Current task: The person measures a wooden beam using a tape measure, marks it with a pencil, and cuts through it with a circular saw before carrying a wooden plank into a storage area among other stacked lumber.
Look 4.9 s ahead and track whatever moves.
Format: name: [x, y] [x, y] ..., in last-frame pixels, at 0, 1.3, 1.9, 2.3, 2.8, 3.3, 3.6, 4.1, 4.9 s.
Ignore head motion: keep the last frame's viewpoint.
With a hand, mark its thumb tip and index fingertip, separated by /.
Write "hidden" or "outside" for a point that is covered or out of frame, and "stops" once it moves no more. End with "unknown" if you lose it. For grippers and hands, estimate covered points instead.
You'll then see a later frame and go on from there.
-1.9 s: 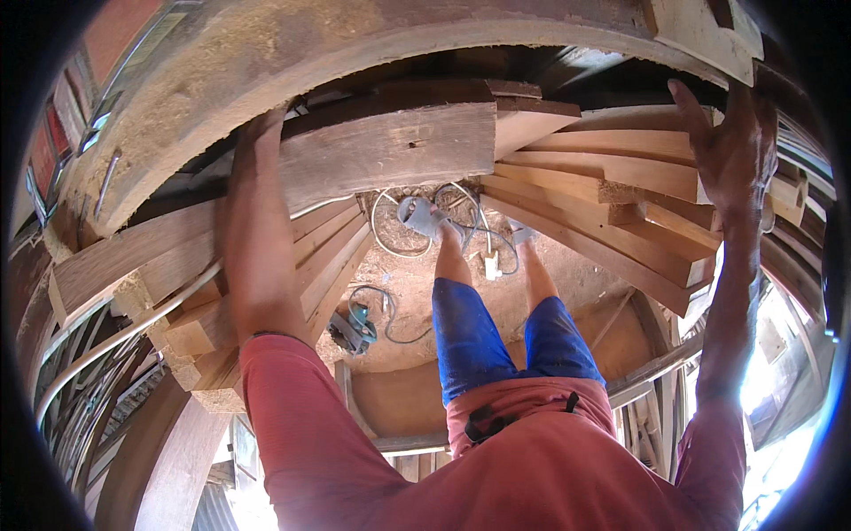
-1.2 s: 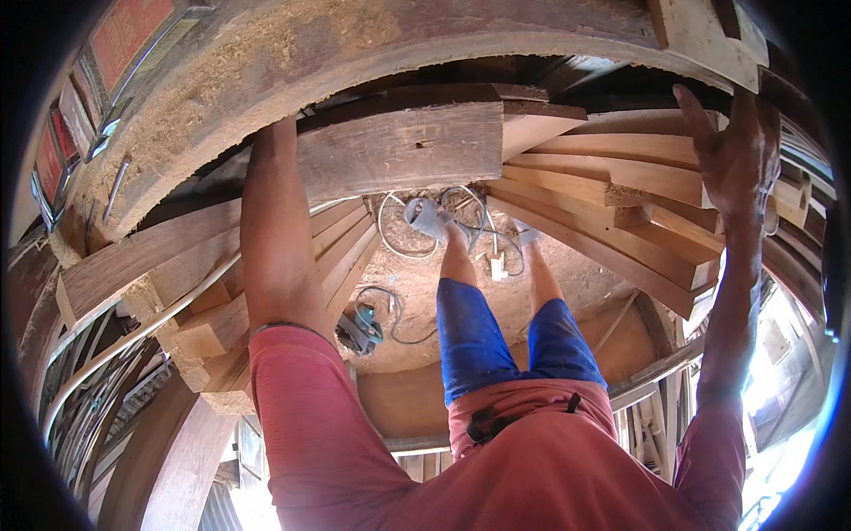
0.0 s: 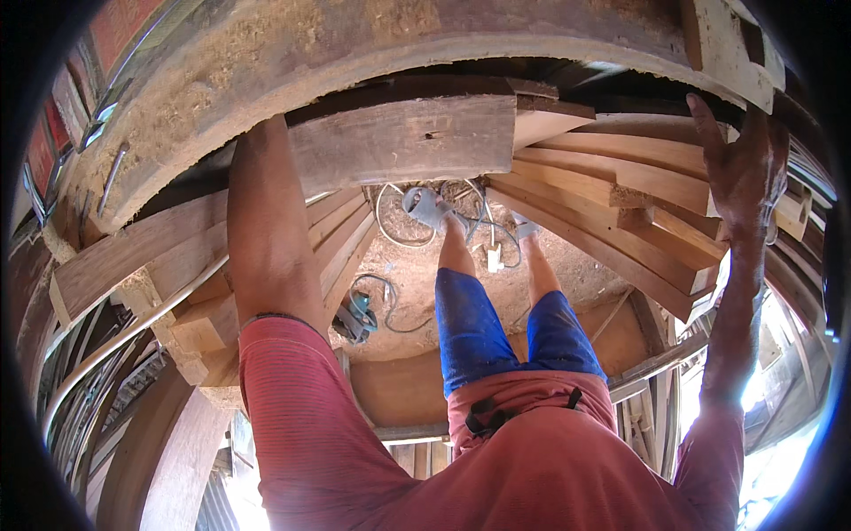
bundle of thin reddish wooden boards: hidden hidden hidden hidden hidden [361, 24] [361, 24] [361, 24] [340, 16]
right hand: [695, 98]/[739, 80] [696, 97]/[737, 88] [694, 96]/[737, 75] [699, 101]/[751, 76] [705, 98]/[750, 76] [726, 119]/[763, 95] [471, 95]/[478, 60] [360, 39]/[348, 15] [345, 28]/[349, 24]

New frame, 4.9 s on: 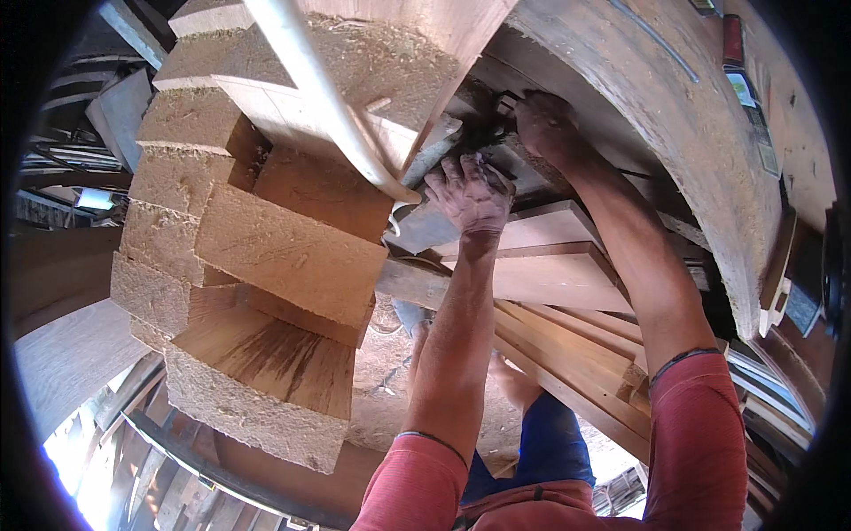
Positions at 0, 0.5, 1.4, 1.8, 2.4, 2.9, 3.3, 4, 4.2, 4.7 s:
bundle of thin reddish wooden boards: [516, 106] [536, 131] [534, 139] hidden hidden hidden hidden hidden hidden [570, 232]
left hand: [478, 169]/[463, 157] [472, 167]/[456, 156] [492, 120]/[486, 107] [478, 100]/[472, 89] [480, 100]/[474, 87] [486, 98]/[481, 84] [483, 103]/[478, 87] [473, 111]/[459, 93] [470, 138]/[449, 113] [510, 195]/[478, 175]
right hand: [514, 118]/[513, 117] [580, 160]/[578, 161] [564, 183]/[569, 175] [559, 186]/[567, 169] [565, 182]/[570, 167] [559, 175]/[577, 157] [557, 182]/[578, 168] [594, 197]/[596, 184] [622, 233]/[620, 245] [635, 259]/[626, 256]

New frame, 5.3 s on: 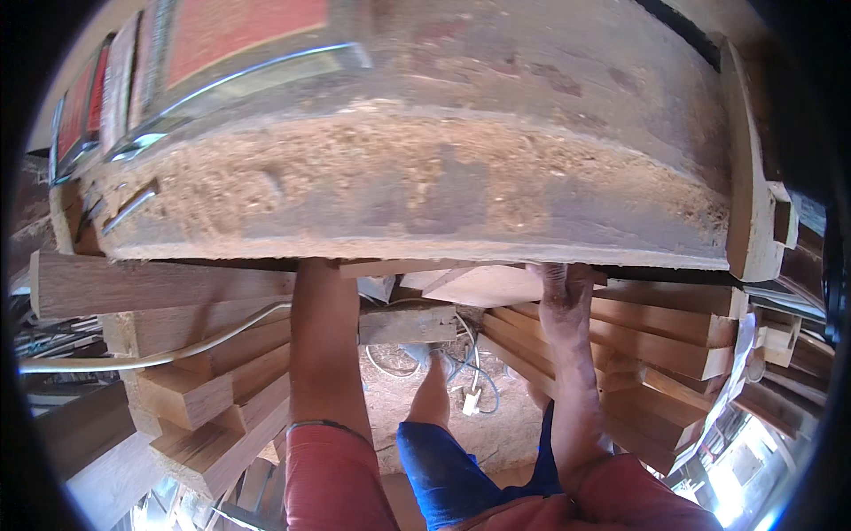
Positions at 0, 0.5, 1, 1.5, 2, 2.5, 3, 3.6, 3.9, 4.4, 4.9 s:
left hand: [350, 169]/[326, 156] [328, 265]/[331, 238] [351, 168]/[330, 145] [361, 163]/[336, 139] [402, 196]/[365, 166] [426, 210]/[365, 184] [435, 211]/[366, 183] [435, 209]/[378, 187] [437, 211]/[375, 188] [432, 209]/[381, 192] [437, 208]/[374, 182]
right hand: [538, 256]/[539, 245] [548, 251]/[539, 245] [492, 214]/[491, 200] [474, 233]/[483, 230] [474, 228]/[488, 219] [415, 153]/[429, 142] [369, 160]/[369, 148] [348, 168]/[340, 153] [347, 169]/[339, 154] [355, 168]/[354, 153] [417, 161]/[415, 138]

